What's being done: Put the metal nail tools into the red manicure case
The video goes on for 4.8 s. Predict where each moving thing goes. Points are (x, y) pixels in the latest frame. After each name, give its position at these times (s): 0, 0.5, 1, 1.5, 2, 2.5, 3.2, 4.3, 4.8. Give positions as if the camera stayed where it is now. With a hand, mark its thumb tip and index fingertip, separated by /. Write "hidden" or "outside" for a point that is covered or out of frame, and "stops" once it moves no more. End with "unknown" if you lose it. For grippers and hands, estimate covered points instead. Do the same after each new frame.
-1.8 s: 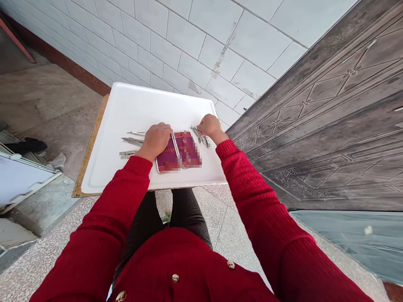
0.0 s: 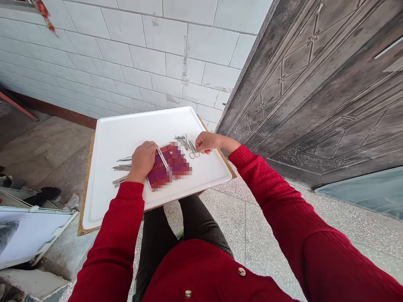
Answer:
thin metal pick: hidden hidden hidden hidden hidden hidden (175, 158) (175, 160) (128, 165)
left hand: (154, 149)/(160, 150) (161, 182)/(168, 179) (151, 197)/(154, 189) (152, 196)/(155, 190) (132, 167)/(136, 168) (124, 166)/(129, 165) (110, 175)/(117, 172) (120, 191)/(127, 183) (118, 191)/(126, 184)
right hand: (201, 153)/(202, 153) (194, 143)/(192, 145) (186, 146)/(184, 148) (175, 157)/(174, 160) (179, 159)/(177, 163) (180, 159)/(178, 162) (182, 160)/(179, 163) (177, 160)/(174, 162) (138, 169)/(138, 174)

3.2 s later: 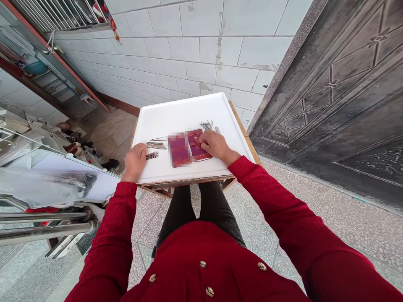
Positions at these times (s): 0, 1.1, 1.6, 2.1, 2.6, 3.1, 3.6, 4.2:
thin metal pick: (196, 140) (199, 142) (161, 143) (160, 140) hidden hidden hidden hidden
left hand: (144, 149)/(150, 147) (150, 162)/(155, 157) (148, 161)/(155, 158) (146, 161)/(152, 158) stops
right hand: (203, 143)/(201, 146) (198, 142)/(195, 144) (164, 147)/(164, 151) (166, 137)/(166, 142) (160, 148)/(161, 151) (161, 146)/(163, 149) (163, 147)/(163, 150) (156, 149)/(156, 148)

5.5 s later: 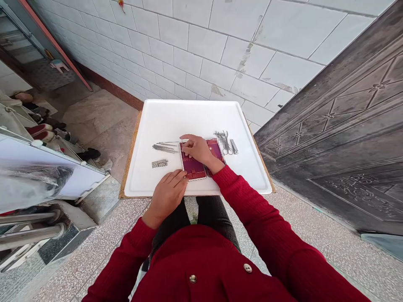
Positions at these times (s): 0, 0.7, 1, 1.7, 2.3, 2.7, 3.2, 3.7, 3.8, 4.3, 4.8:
right hand: (185, 150)/(178, 141) (186, 146)/(178, 143) (189, 145)/(178, 145) (186, 148)/(180, 149) (188, 149)/(184, 150) (181, 150)/(177, 152) (171, 151)/(171, 154) (170, 148)/(171, 151) (171, 148)/(171, 151) (168, 151)/(168, 155) (167, 150)/(169, 153)

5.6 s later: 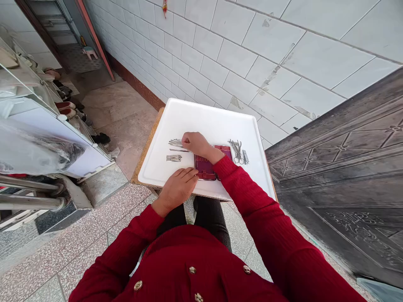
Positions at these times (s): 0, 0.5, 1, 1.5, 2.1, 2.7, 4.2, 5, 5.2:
slim metal cuticle tool: (181, 143) (198, 151) (198, 150) (198, 152) (199, 156) stops
right hand: (185, 144)/(183, 147) (198, 145)/(196, 139) (199, 144)/(197, 140) (202, 145)/(195, 144) (202, 148)/(195, 147) (204, 153)/(197, 153) (188, 144)/(184, 148) (195, 141)/(190, 145) (195, 141)/(190, 146)

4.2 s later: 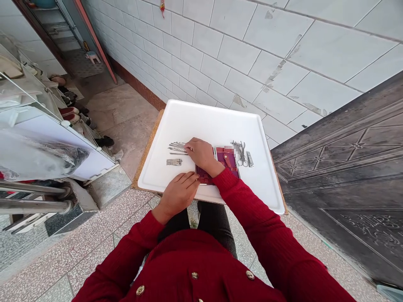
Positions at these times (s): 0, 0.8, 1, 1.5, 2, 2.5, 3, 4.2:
slim metal manicure stick: hidden hidden hidden hidden hidden (182, 144) (189, 140) (201, 155)
right hand: (188, 148)/(184, 151) (195, 144)/(191, 148) (195, 144)/(191, 149) (195, 144)/(190, 149) (189, 145)/(187, 150) (185, 142)/(184, 145) (191, 143)/(188, 139) (206, 149)/(196, 148)

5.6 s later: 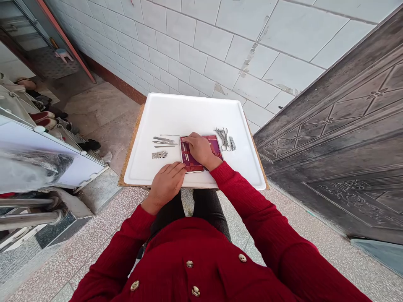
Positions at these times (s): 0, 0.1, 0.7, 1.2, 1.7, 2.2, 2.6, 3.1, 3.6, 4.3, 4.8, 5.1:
flat metal nail file: (164, 146) (164, 146) (164, 146) (164, 146) (164, 146) (164, 146) (161, 148) (174, 136) (187, 139) (188, 140) stops
right hand: (190, 141)/(181, 142) (190, 141)/(181, 142) (190, 142)/(182, 143) (190, 142)/(182, 143) (190, 141)/(182, 142) (176, 141)/(171, 144) (166, 144)/(167, 148) (176, 138)/(174, 137) (188, 142)/(184, 130) (188, 142)/(184, 129) (188, 141)/(181, 133) (187, 138)/(183, 133)

